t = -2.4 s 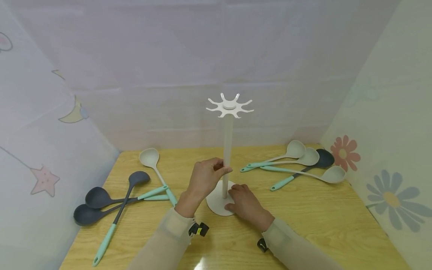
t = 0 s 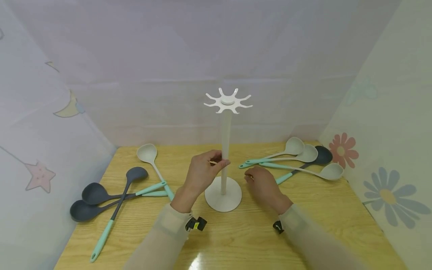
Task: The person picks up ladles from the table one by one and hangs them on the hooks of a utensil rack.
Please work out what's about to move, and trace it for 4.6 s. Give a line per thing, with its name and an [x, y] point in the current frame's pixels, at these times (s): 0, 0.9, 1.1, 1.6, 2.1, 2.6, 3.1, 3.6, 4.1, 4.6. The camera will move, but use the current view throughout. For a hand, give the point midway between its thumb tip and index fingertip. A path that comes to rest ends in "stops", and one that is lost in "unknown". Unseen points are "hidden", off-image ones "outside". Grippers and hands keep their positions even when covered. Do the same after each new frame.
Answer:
white ladle with mint handle: [282, 159] [282, 159] [282, 159] [281, 157] [280, 158] [279, 153] [280, 141] [280, 136] [268, 141] [258, 149]
right hand: [250, 178] [271, 158] [273, 156] [275, 160] [275, 161] [277, 156] [280, 137] [283, 129] [274, 136] [263, 146]

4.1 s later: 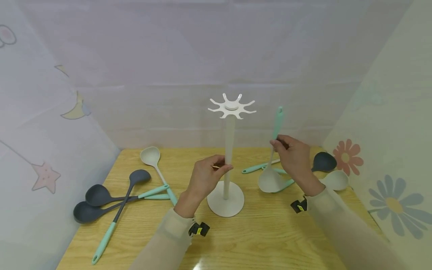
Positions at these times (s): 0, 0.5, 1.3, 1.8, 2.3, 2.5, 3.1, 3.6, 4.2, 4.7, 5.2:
white ladle with mint handle: [273, 151] [262, 158] [244, 169] [241, 169] [239, 170] [238, 168] [235, 165] [234, 163] [233, 162] stops
left hand: [236, 165] [236, 165] [236, 165] [236, 164] [236, 165] [236, 165] [236, 164] [236, 164] [226, 131] [234, 116] [231, 114]
right hand: [277, 141] [266, 151] [246, 164] [243, 163] [242, 161] [241, 161] [237, 157] [236, 155] [239, 158] [247, 156] [265, 150]

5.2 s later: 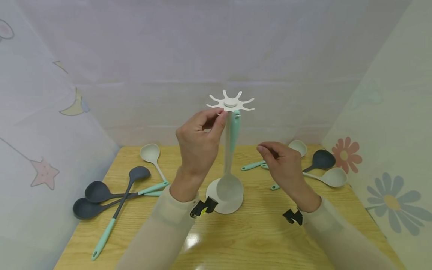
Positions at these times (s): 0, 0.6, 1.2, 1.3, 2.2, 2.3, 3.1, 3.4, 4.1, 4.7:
white ladle with mint handle: [305, 174] [305, 174] [304, 173] [303, 173] [302, 169] [299, 167] [264, 154] [268, 150] [265, 151] [260, 152]
right hand: [264, 148] [284, 157] [290, 169] [291, 172] [290, 165] [289, 163] [266, 148] [268, 149] [265, 146] [260, 146]

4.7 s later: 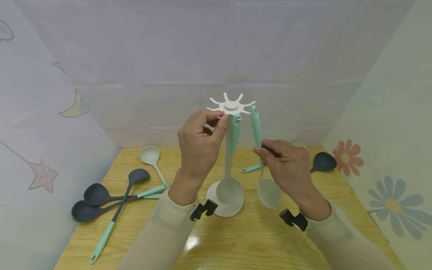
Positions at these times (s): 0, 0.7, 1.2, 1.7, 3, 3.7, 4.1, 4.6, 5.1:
white ladle with mint handle: [262, 157] [254, 159] [248, 154] [245, 152] stops
white ladle with mint handle: [258, 167] [258, 167] [258, 167] [258, 167] [258, 167] [258, 167] [258, 167] [258, 167] [276, 160]
right hand: [261, 148] [253, 149] [249, 146] [246, 144] [270, 149] [274, 159] [279, 165] [274, 164] [268, 165]

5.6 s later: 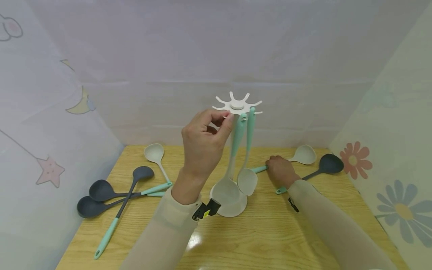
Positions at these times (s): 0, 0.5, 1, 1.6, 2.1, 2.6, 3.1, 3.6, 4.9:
white ladle with mint handle: [282, 161] [284, 155] [280, 145] [277, 139] [273, 140] [268, 140] [263, 141] [257, 140] [251, 141]
right hand: [273, 170] [277, 153] [278, 138] [273, 132] [270, 132] [265, 133] [260, 134] [256, 133] [254, 134]

